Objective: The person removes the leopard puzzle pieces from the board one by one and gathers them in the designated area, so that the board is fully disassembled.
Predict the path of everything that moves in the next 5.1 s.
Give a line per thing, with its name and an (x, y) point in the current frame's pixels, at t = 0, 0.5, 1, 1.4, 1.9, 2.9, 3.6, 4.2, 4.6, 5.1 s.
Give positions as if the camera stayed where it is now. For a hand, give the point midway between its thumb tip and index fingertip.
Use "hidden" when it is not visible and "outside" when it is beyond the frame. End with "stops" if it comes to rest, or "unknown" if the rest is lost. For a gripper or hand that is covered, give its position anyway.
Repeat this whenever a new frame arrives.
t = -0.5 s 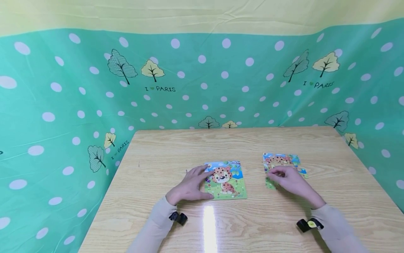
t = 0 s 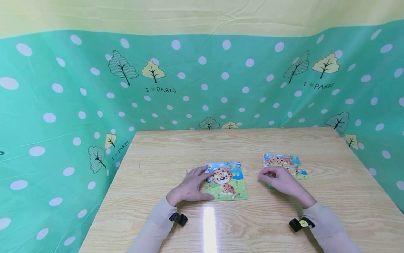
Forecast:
green leopard puzzle corner piece: (239, 193) (239, 193) (239, 193) (239, 193) (240, 195) (240, 192) (239, 190) (243, 188) (251, 188) (257, 187)
right hand: (258, 178) (244, 182) (234, 187) (233, 190) (232, 190) (232, 185) (234, 182) (241, 179) (248, 180) (254, 178)

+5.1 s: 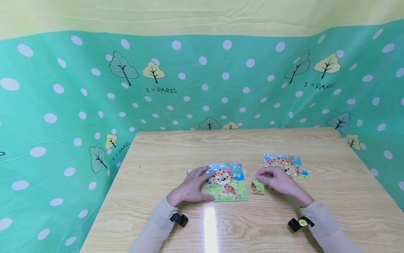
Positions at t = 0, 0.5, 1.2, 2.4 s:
green leopard puzzle corner piece: (258, 188) (264, 186) (273, 186) hidden
right hand: (255, 179) (262, 177) (270, 176) unknown

